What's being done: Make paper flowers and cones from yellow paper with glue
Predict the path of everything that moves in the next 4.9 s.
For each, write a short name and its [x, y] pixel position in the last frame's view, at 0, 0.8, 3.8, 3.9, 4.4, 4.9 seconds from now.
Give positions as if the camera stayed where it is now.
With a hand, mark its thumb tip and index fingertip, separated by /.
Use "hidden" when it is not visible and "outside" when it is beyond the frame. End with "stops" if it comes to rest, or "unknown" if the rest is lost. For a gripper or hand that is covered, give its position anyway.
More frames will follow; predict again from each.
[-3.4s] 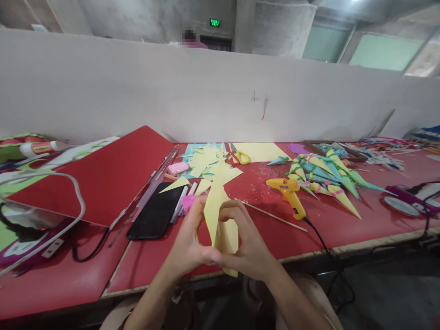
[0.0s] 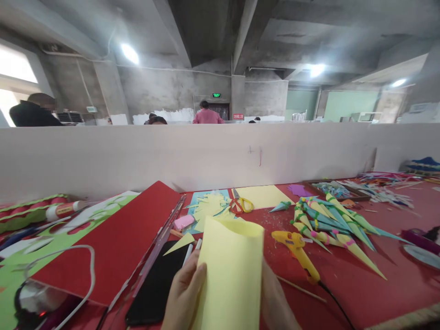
yellow paper sheet: [230, 275] [223, 278] [215, 282] [217, 285] outside outside
left hand: [209, 260]/[216, 257] [205, 269]/[210, 260] [193, 290]/[194, 279] [185, 278]/[174, 254] [216, 275]/[214, 297] [183, 264]/[181, 284]
right hand: [255, 265]/[243, 257] [246, 267]/[238, 256] [240, 258]/[249, 284] [238, 258]/[249, 283] [220, 295]/[236, 307] [226, 295]/[245, 306]

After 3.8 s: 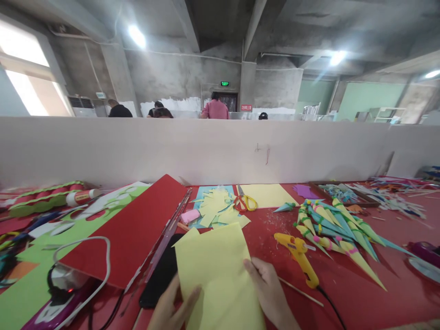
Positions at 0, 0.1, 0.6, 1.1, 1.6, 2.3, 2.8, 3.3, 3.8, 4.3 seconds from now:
yellow paper sheet: [220, 278] [221, 280] [234, 327] [240, 325] outside outside outside outside [223, 327] outside
left hand: [200, 283]/[200, 271] [193, 273]/[182, 249] [221, 273]/[219, 291] [191, 260]/[189, 277] [211, 277]/[207, 296] [200, 280]/[187, 296] [221, 270]/[206, 287] [202, 272]/[189, 291] [205, 265]/[194, 280] [216, 259]/[214, 273]
right hand: [244, 259]/[251, 281] [242, 258]/[251, 281] [224, 290]/[238, 301] [230, 291]/[247, 302] [233, 284]/[240, 294] [271, 274]/[273, 285] [244, 269]/[235, 264] [262, 267]/[259, 277] [241, 265]/[238, 264] [238, 266]/[248, 283]

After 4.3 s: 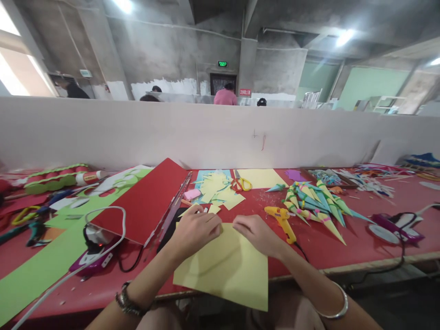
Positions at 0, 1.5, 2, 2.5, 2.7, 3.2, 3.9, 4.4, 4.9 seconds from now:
yellow paper sheet: [225, 264] [248, 272] [247, 273] [244, 272] [243, 274] [241, 273] [245, 282] [249, 288] [253, 295]
left hand: [215, 220]/[213, 231] [172, 240]/[170, 226] [169, 237]/[172, 227] [194, 220]/[180, 205] [194, 221]/[181, 205] [196, 205]/[194, 203] [236, 231]/[239, 229] [223, 248]/[223, 259] [219, 267]/[218, 278]
right hand: [232, 225]/[239, 237] [266, 240]/[272, 252] [265, 243]/[270, 255] [263, 245]/[268, 258] [262, 246]/[267, 259] [263, 246]/[268, 260] [261, 245]/[264, 259] [253, 253]/[260, 269] [257, 259]/[263, 274]

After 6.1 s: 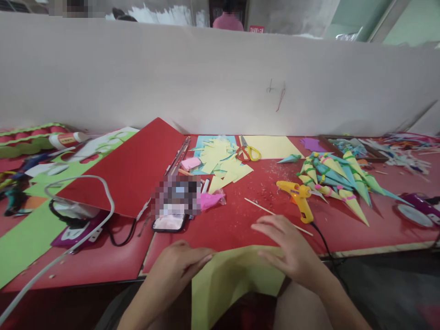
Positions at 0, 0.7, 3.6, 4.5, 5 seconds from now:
yellow paper sheet: [234, 278] [255, 246] [258, 215] [266, 218] [253, 221]
left hand: [211, 255]/[208, 269] [204, 251]/[209, 233] [258, 265]/[249, 218] [258, 271]/[255, 217] [252, 250]/[241, 211]
right hand: [264, 243]/[256, 233] [280, 216]/[277, 225] unknown

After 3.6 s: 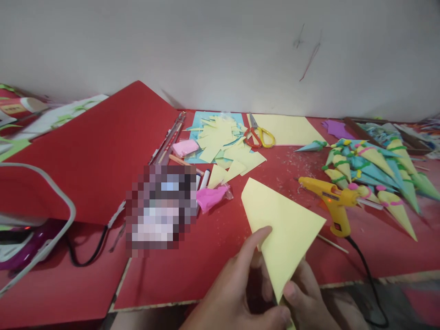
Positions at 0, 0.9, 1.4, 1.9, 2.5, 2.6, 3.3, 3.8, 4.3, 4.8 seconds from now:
yellow paper sheet: [280, 229] [293, 235] [276, 243] [256, 267] [224, 297] [222, 293] [246, 311] outside outside outside
left hand: [286, 316]/[267, 232] [282, 315]/[276, 233] [275, 289]/[256, 223] unknown

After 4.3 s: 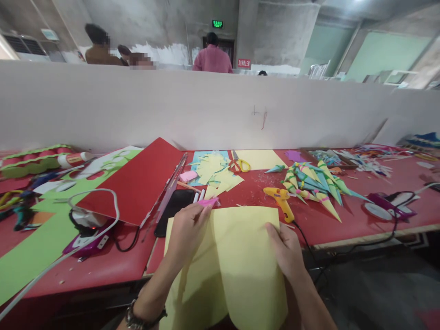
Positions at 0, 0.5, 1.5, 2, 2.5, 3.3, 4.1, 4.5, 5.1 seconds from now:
yellow paper sheet: [223, 264] [223, 264] [226, 251] [219, 244] [215, 266] [225, 259] [230, 259] [229, 270] [171, 249]
left hand: [210, 206]/[198, 224] [211, 204]/[209, 220] [178, 220]/[179, 214] [179, 234]/[179, 236] [173, 247]/[171, 255] [170, 237]/[168, 244] [166, 238]/[168, 248] [159, 240]/[162, 245] [135, 238]/[140, 244]
right hand: [266, 223]/[257, 227] [263, 226]/[255, 230] [278, 214]/[274, 221] [266, 222]/[258, 217] [259, 227]/[255, 236] [277, 221]/[274, 234] [286, 224]/[282, 237] [284, 227]/[281, 240] [307, 226]/[299, 235]

